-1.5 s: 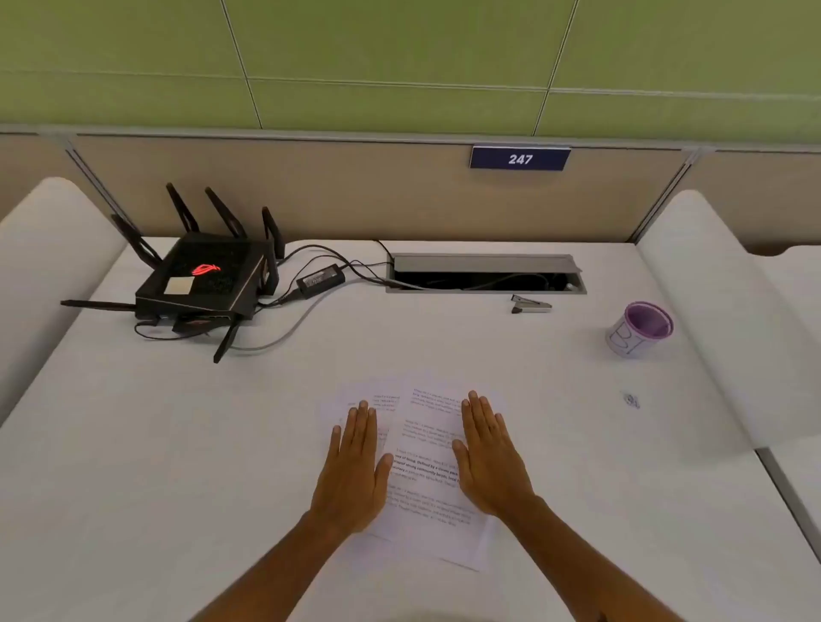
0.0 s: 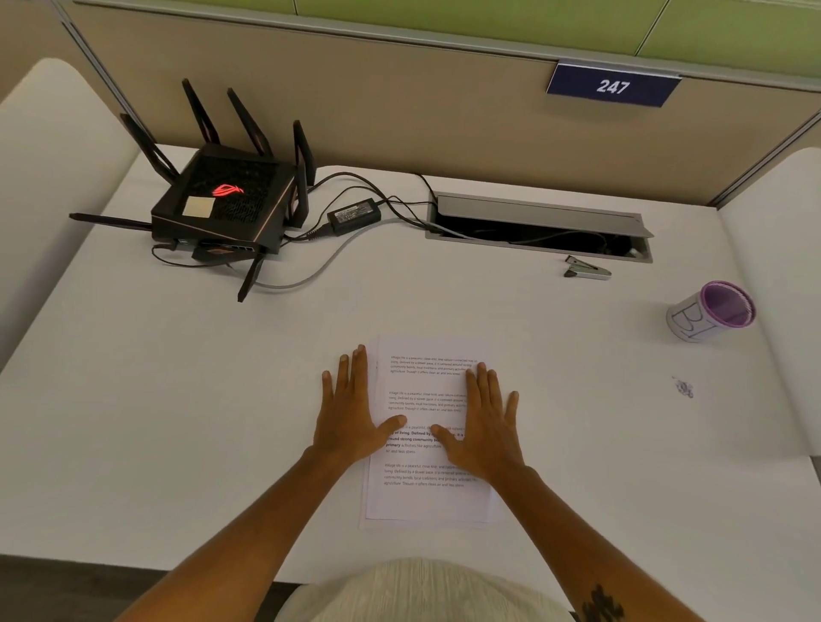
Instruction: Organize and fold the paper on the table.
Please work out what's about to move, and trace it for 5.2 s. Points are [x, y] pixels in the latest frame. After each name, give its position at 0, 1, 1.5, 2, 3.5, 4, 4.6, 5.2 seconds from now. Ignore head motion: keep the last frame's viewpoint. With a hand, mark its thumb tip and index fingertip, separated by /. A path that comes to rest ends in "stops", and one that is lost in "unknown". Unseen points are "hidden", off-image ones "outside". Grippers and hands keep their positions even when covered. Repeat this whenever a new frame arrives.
stack of printed paper sheets: [427, 432] [425, 430] [436, 427] [462, 359] [409, 370] [432, 404] [463, 392] [462, 389]
left hand: [408, 414]/[359, 350] [387, 406]/[366, 376] [397, 394]/[388, 371] [404, 349]/[388, 329] [375, 378]/[352, 351] [365, 406]/[353, 384] [377, 377]/[368, 364] [379, 393]/[369, 373]
right hand: [432, 425]/[473, 370] [466, 409]/[507, 371] [482, 396]/[487, 376] [513, 363]/[520, 337] [509, 426]/[504, 412] [505, 422]/[508, 409] [547, 393]/[545, 385] [538, 399]/[538, 386]

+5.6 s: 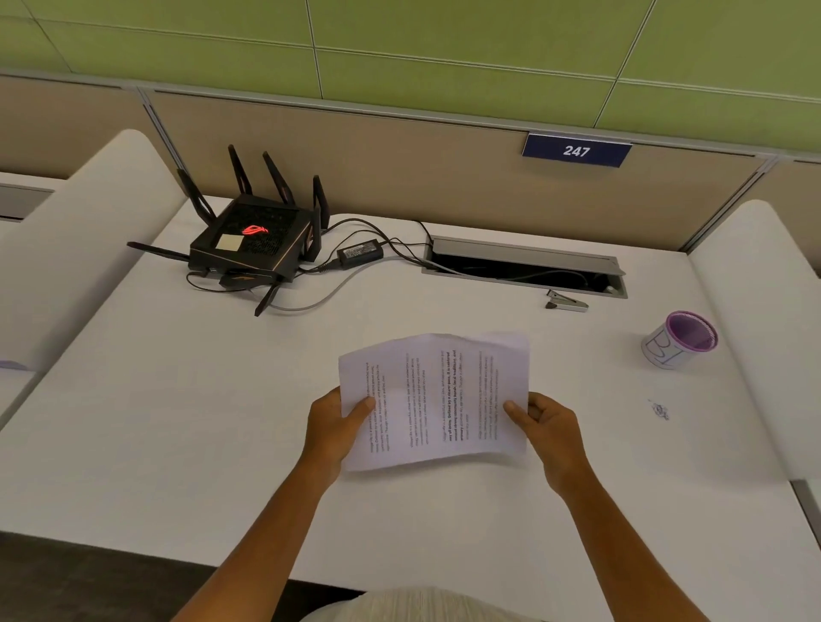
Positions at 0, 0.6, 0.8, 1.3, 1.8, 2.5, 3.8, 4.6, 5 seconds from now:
stack of printed paper sheets: [435, 398] [435, 392] [436, 395] [443, 380] [449, 387] [401, 382] [437, 393] [448, 414] [462, 443]
left hand: [369, 395]/[364, 385] [393, 429]/[381, 411] [369, 427]/[357, 411] [398, 378]/[391, 359] [401, 393]/[397, 377] [361, 399]/[357, 387] [367, 393]/[365, 385] [366, 430]/[358, 412] [379, 429]/[379, 415]
right hand: [509, 405]/[509, 398] [467, 406]/[476, 389] [473, 401]/[478, 388] [487, 389]/[486, 376] [493, 398]/[489, 386] [501, 418]/[490, 404] [509, 406]/[510, 398] [508, 365]/[501, 358] [476, 369]/[470, 368]

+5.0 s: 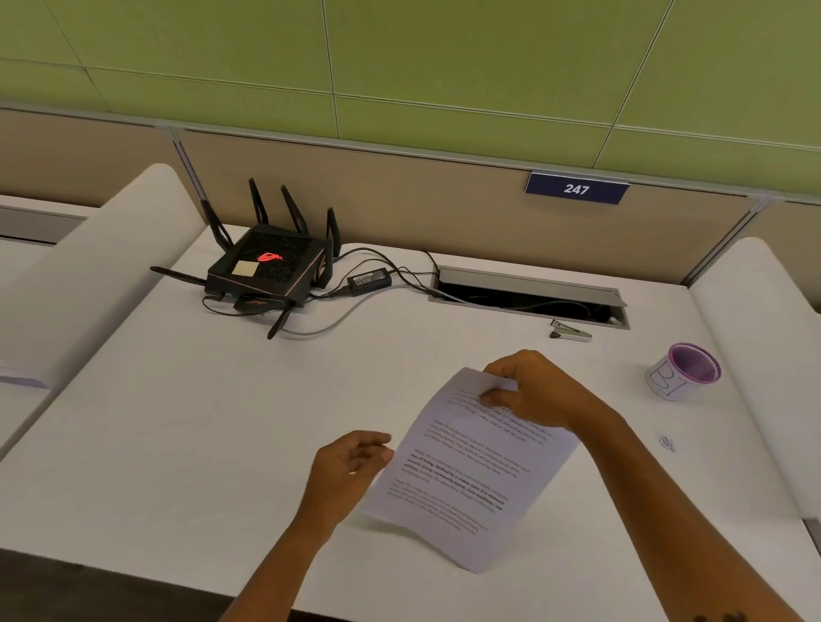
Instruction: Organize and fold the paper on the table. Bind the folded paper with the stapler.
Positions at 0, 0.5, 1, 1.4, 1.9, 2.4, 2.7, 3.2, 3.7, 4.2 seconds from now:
stack of printed paper sheets: [468, 468] [477, 483] [471, 466] [455, 456] [460, 437] [464, 437] [460, 446] [454, 467] [445, 485] [446, 488]
small silver stapler: [570, 332] [570, 332] [570, 332] [570, 332] [561, 330] [554, 335] [521, 342] [480, 362] [466, 381] [464, 385]
left hand: [386, 453]/[386, 439] [440, 419]/[444, 426] [434, 405]/[441, 412] [417, 407]/[427, 410] [421, 402]/[429, 400] [426, 399]/[436, 399] [429, 396]/[436, 399] [434, 401]/[437, 407] [432, 412]/[430, 427] [433, 411]/[435, 418]
right hand: [482, 394]/[476, 394] [472, 409]/[467, 403] [476, 387]/[479, 383] [540, 351]/[551, 333] [549, 339]/[559, 319] [541, 337]/[543, 327] [507, 350]/[506, 334] [467, 380]/[457, 354] [455, 401]/[442, 375] [455, 403]/[444, 382]

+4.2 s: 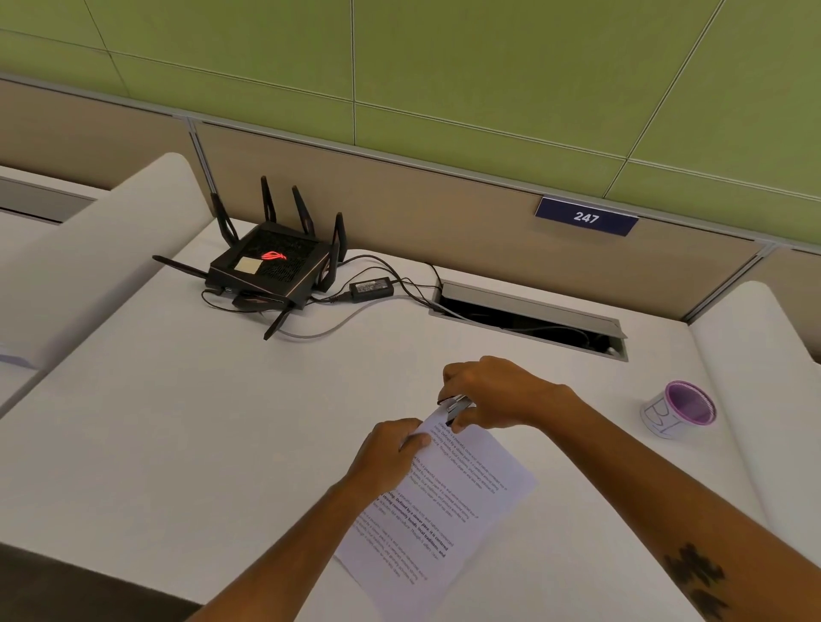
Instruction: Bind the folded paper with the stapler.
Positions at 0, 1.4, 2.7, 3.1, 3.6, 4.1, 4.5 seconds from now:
stack of printed paper sheets: [431, 510] [434, 510] [457, 510] [461, 470] [462, 462] [453, 447] [440, 467]
small silver stapler: [458, 407] [450, 411] [455, 434] [500, 429] [520, 427] [508, 434] [530, 445]
left hand: [424, 429]/[426, 437] [456, 420]/[453, 407] [433, 396]/[438, 389] [463, 424]/[448, 394] [493, 468]/[445, 395] [476, 448]/[449, 388] [418, 429]/[428, 400]
right hand: [448, 424]/[439, 401] [453, 411]/[448, 407] [426, 438]/[438, 409] [470, 418]/[468, 418] [481, 410]/[476, 406] [472, 406]/[454, 400] [489, 426]/[503, 413]

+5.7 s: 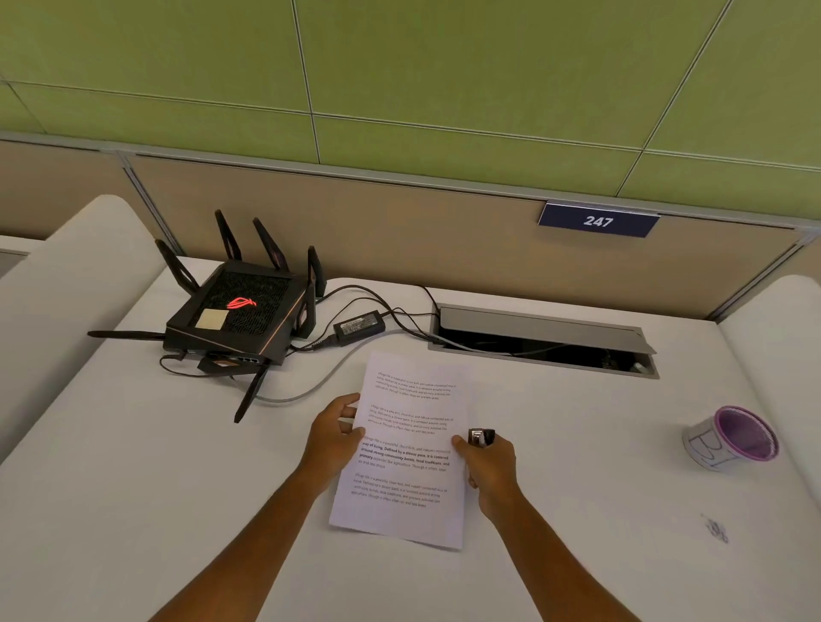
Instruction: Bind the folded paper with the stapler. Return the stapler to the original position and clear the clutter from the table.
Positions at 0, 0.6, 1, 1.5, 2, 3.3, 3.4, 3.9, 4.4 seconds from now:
stack of printed paper sheets: [407, 449] [397, 427] stops
small silver stapler: [481, 437] [463, 413] [467, 409] [501, 411] [579, 404] [604, 393] stops
left hand: [367, 425]/[361, 397] [359, 404]/[355, 383] [362, 406]/[356, 382] [360, 421]/[350, 395] [413, 495]/[390, 452] [539, 517]/[509, 462] [554, 523]/[524, 467] [623, 576]/[584, 514] [613, 574]/[588, 516]
right hand: [458, 439]/[462, 443] [445, 417]/[454, 418] [447, 414]/[461, 409] [487, 411]/[491, 404] [578, 419]/[576, 398] [640, 467]/[652, 430] [659, 486]/[672, 448] [745, 569]/[760, 528] [719, 564]/[752, 529]

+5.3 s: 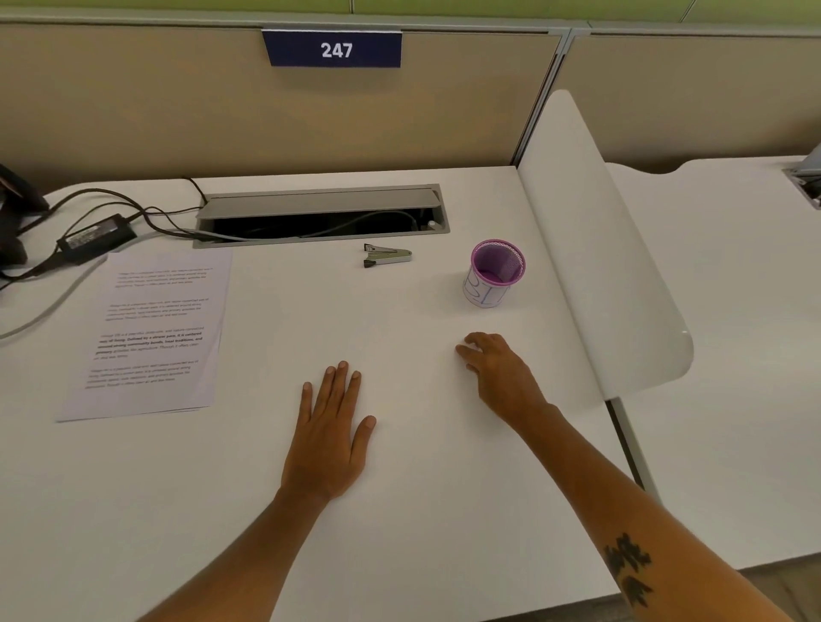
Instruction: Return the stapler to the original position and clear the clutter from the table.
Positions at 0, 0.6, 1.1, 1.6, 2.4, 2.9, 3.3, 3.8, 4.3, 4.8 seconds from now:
small scribbled paper scrap: hidden hidden hidden [510, 306] [499, 266] hidden hidden hidden hidden hidden
right hand: [476, 367]/[462, 347] [493, 377]/[478, 375] [497, 358]/[486, 351] [514, 310]/[510, 298] [508, 261]/[507, 251] [508, 258]/[506, 251] [519, 266]/[518, 258] [504, 349]/[491, 321] [512, 374]/[494, 346] [494, 376]/[483, 359]

